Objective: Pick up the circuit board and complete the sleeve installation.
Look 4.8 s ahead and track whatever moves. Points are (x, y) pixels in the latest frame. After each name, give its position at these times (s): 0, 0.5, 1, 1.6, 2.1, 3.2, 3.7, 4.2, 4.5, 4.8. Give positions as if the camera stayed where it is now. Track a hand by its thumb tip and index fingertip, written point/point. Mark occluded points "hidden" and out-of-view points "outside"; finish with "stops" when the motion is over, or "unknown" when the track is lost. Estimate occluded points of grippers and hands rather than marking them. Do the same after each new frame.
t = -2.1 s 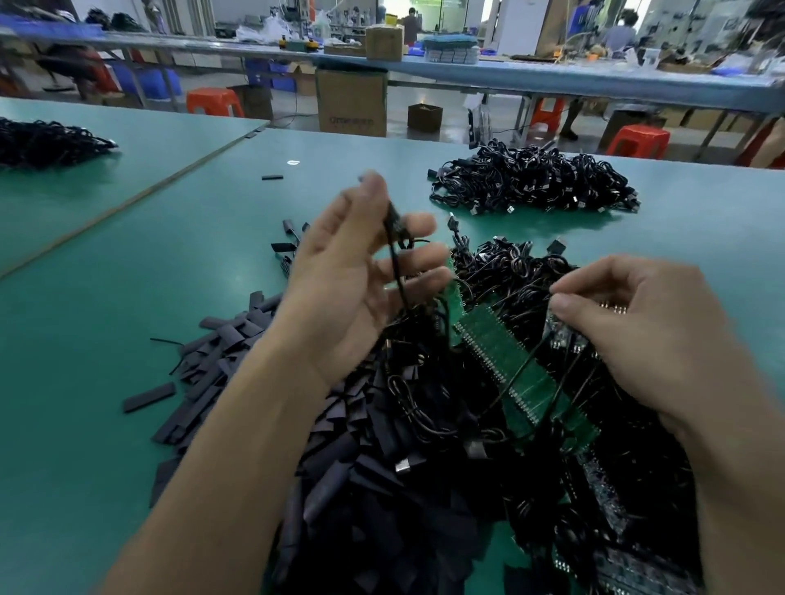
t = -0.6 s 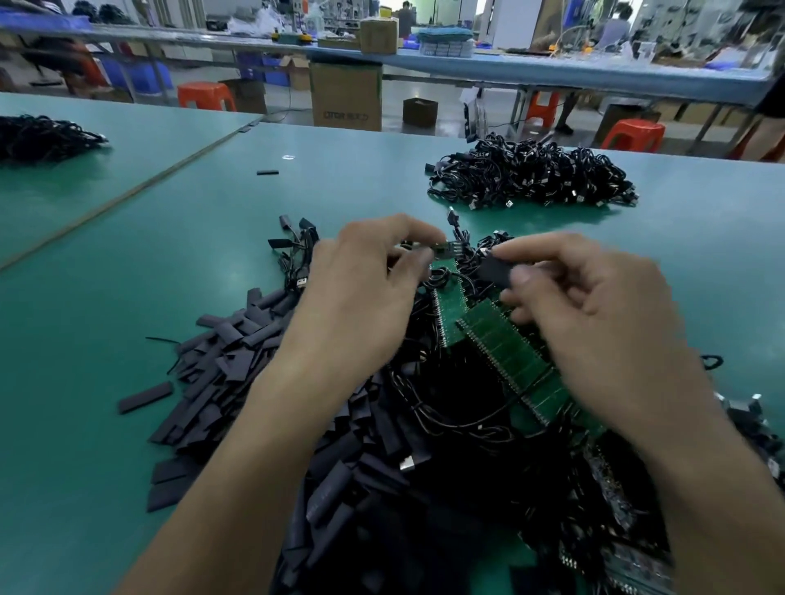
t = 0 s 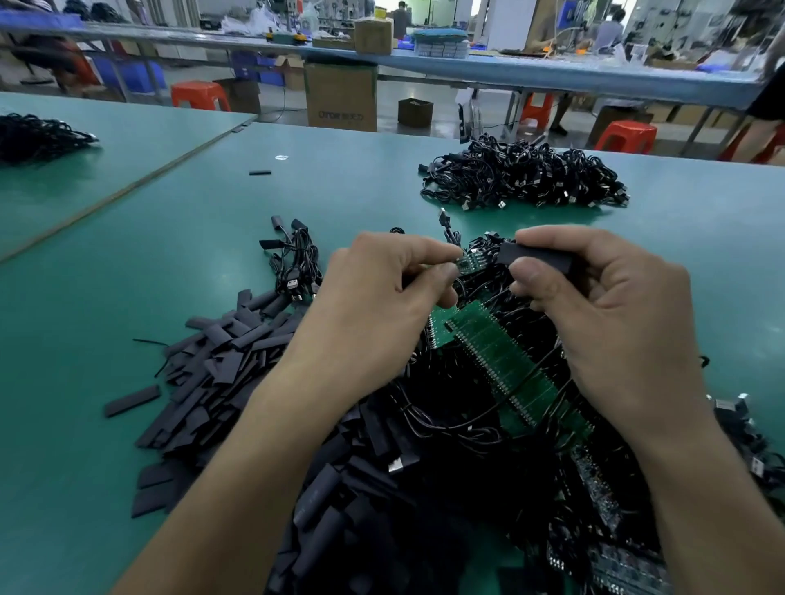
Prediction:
black cable with small circuit board: (470, 261) (479, 259) (475, 266) (468, 282) (471, 272) (476, 271) (475, 265) (487, 264) (509, 274) (355, 231)
flat black sleeve: (535, 258) (535, 262) (531, 271) (513, 287) (514, 276) (512, 248) (502, 239) (531, 241) (560, 231) (361, 167)
left hand: (445, 267)/(464, 248) (463, 265)/(480, 257) (452, 261)/(485, 260) (463, 271)/(463, 279) (459, 269)/(453, 297) (468, 281)/(470, 295) (468, 272)/(478, 285) (492, 308)/(486, 280) (505, 322)/(496, 330) (358, 220)/(362, 227)
right hand: (509, 258)/(523, 228) (517, 254)/(521, 234) (501, 273)/(509, 232) (494, 289)/(487, 265) (498, 277)/(499, 250) (508, 249)/(543, 207) (493, 255)/(533, 192) (539, 237)/(558, 217) (572, 227)/(591, 202) (536, 255)/(535, 244)

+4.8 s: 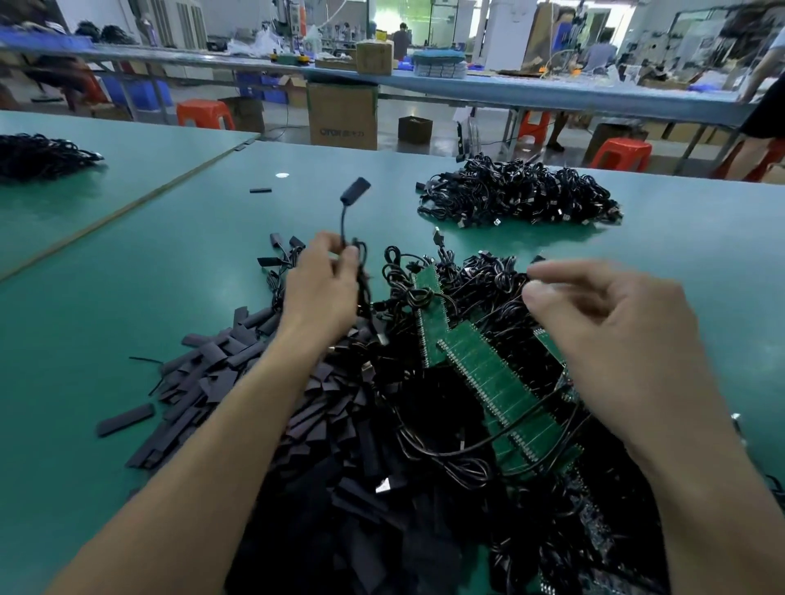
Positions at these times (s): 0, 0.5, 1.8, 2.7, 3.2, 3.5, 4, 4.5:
black cable with small circuit board: (350, 252) (298, 255) (305, 290) hidden hidden hidden hidden hidden
circuit board panel with attached cables: hidden (576, 371) (508, 330) (573, 364) stops
black cable with small circuit board: hidden hidden (480, 314) (366, 216) (394, 234) (385, 228) (386, 230) (398, 243)
left hand: (352, 242)/(356, 249) (302, 256)/(278, 245) (486, 295)/(478, 313) (350, 222)/(368, 176) (382, 236)/(386, 225) (378, 230)/(382, 217) (378, 232)/(381, 220) (389, 242)/(392, 231)
right hand: (522, 279)/(520, 270) (537, 365)/(500, 318) (512, 312)/(496, 279) (367, 440)/(344, 392) (359, 439)/(373, 424) (376, 428)/(374, 393) (319, 436)/(330, 408) (397, 336)/(393, 352)

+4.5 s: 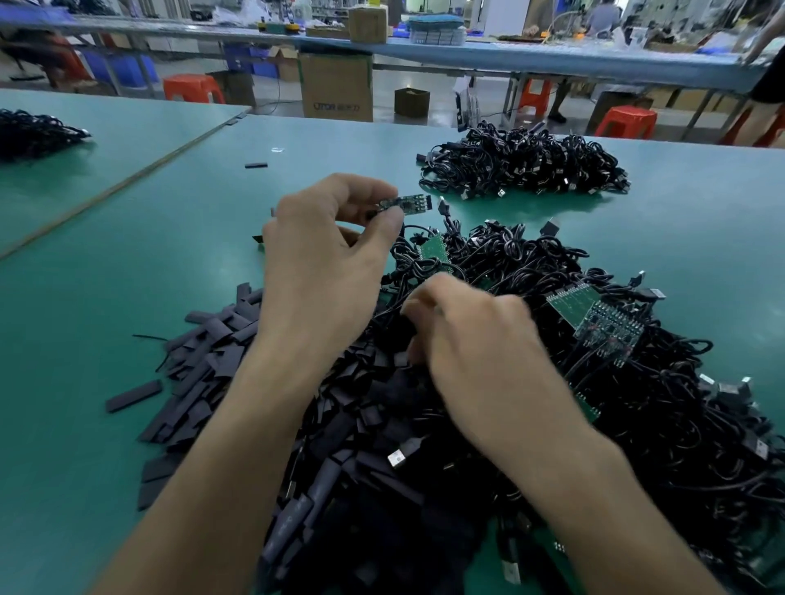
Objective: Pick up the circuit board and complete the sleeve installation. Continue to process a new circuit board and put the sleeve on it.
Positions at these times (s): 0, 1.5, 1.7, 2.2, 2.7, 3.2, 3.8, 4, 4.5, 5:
black cable with small circuit board: (407, 205) (463, 241) (478, 239) (477, 245) (478, 267) stops
flat black sleeve: hidden (534, 243) (537, 244) (531, 248) (516, 269) stops
left hand: (398, 204)/(402, 192) (463, 243)/(456, 244) (465, 253)/(459, 251) (464, 256)/(467, 251) (461, 270)/(473, 263) (471, 272)/(457, 275) (463, 267)/(453, 299) (460, 272)/(461, 296) (460, 281)/(462, 299) (467, 269)/(458, 296)
right hand: (408, 302)/(404, 319) (511, 238)/(519, 215) (515, 235)/(519, 210) (502, 247)/(506, 216) (498, 269)/(490, 248) (502, 263)/(499, 246) (493, 269)/(488, 246) (495, 264)/(492, 249) (497, 265)/(493, 251) (484, 272)/(489, 251)

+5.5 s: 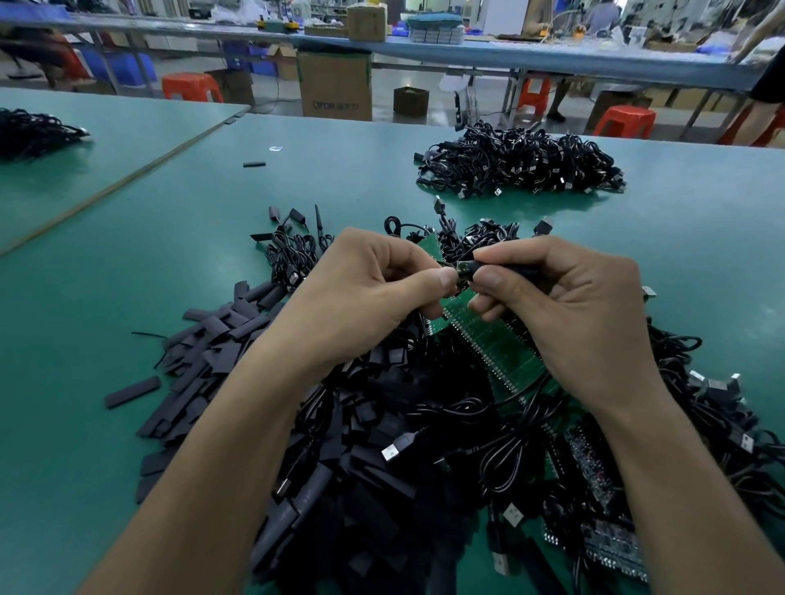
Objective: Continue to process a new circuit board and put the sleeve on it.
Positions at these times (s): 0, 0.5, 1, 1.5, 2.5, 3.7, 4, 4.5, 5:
circuit board panel with attached cables: hidden hidden hidden hidden hidden (520, 292) (516, 274) (522, 290) (571, 322)
black cable with small circuit board: (461, 269) (467, 272) (461, 258) (457, 260) (303, 209) (300, 245) hidden hidden hidden
flat black sleeve: (503, 271) (506, 272) (491, 238) (484, 235) (321, 180) hidden hidden hidden hidden
black cable with small circuit board: hidden hidden hidden hidden hidden hidden (489, 270) (492, 272) (334, 128)
left hand: (451, 269)/(447, 297) (461, 268)/(455, 301) (443, 264)/(462, 284) (447, 266)/(463, 278) (295, 213)/(320, 227) (531, 310)/(511, 312) (520, 289)/(485, 292) (508, 274)/(498, 291) (337, 134)/(348, 138)
right hand: (476, 270)/(476, 252) (472, 272)/(474, 252) (493, 237)/(516, 195) (495, 235)/(516, 192) (495, 279)/(484, 274) (485, 271)/(509, 225) (505, 244)/(494, 241) (512, 242)/(496, 248) (564, 277)/(553, 284)

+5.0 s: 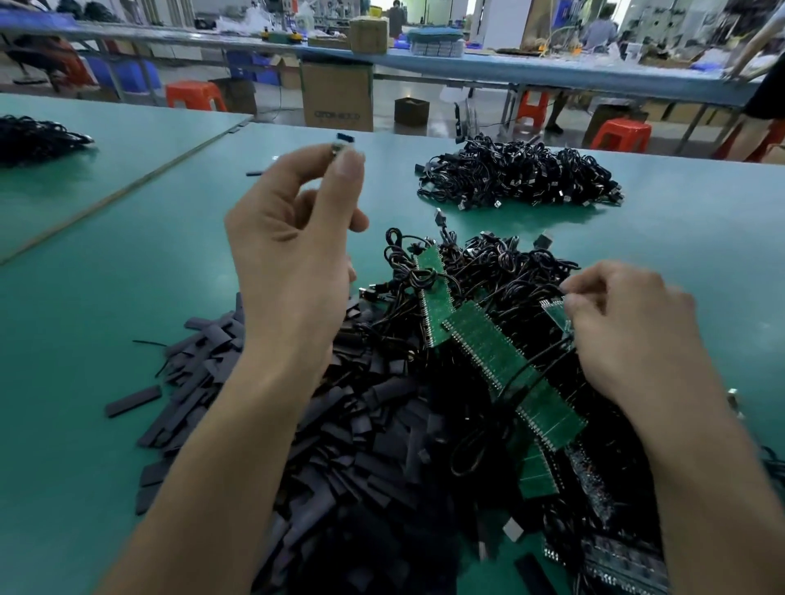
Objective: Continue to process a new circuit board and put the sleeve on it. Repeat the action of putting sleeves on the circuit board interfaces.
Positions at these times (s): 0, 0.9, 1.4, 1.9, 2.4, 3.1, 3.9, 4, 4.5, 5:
circuit board panel with attached cables: (572, 337) (572, 358) stops
black cable with small circuit board: (342, 147) (402, 210) (433, 239) (465, 259) (473, 254) (478, 254) (477, 254) (477, 252) (485, 257) (486, 249)
flat black sleeve: hidden hidden (506, 255) (513, 266) (531, 257) (543, 256) (531, 257) (536, 257) (532, 265) (545, 256)
left hand: (345, 153)/(355, 157) (391, 217)/(392, 227) (425, 234)/(432, 246) (451, 249)/(455, 260) (467, 276)/(458, 258) (470, 274)/(466, 258) (472, 275)/(466, 260) (470, 273)/(464, 259) (476, 276)/(470, 261) (482, 269)/(472, 254)
right hand: (564, 292)/(553, 299) (383, 397)/(385, 385) (505, 261)/(506, 256) (490, 277)/(500, 238) (510, 260)/(515, 238) (519, 256)/(525, 231) (509, 261)/(519, 229) (514, 258)/(523, 228) (498, 269)/(502, 229) (520, 252)/(531, 228)

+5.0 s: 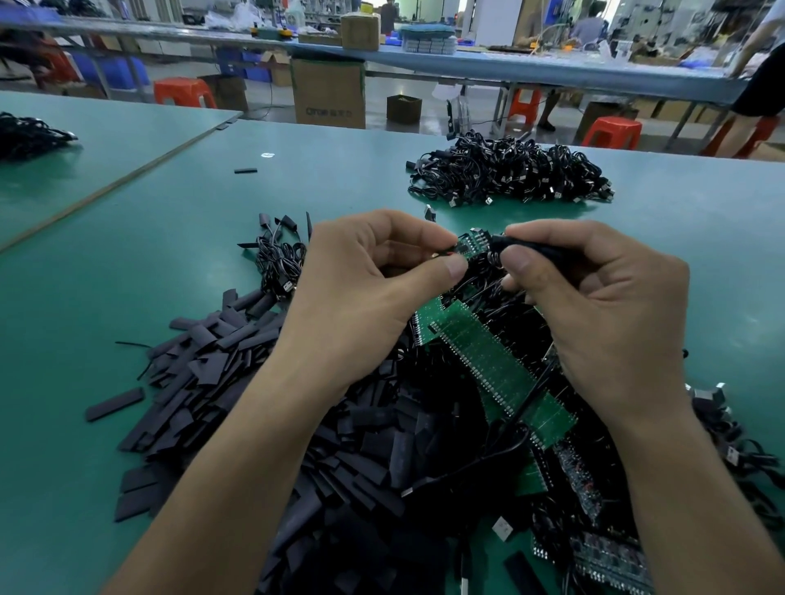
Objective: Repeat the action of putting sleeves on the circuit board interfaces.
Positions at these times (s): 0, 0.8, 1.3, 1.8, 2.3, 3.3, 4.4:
black cable with small circuit board: (471, 244) (468, 246) (471, 261) (461, 279) (468, 269) (459, 271) (458, 255)
flat black sleeve: (531, 252) (526, 253) (525, 263) (508, 283) (511, 274) (491, 256) (486, 227)
left hand: (467, 265)/(457, 249) (464, 264)/(456, 250) (462, 279)/(463, 261) (477, 292)/(444, 282) (456, 265)/(445, 295) (452, 275)/(460, 299) (465, 258)/(481, 270)
right hand: (506, 248)/(516, 223) (497, 252)/(517, 212) (492, 270)/(501, 227) (483, 289)/(479, 262) (492, 282)/(489, 249) (491, 260)/(521, 215) (492, 237)/(511, 187)

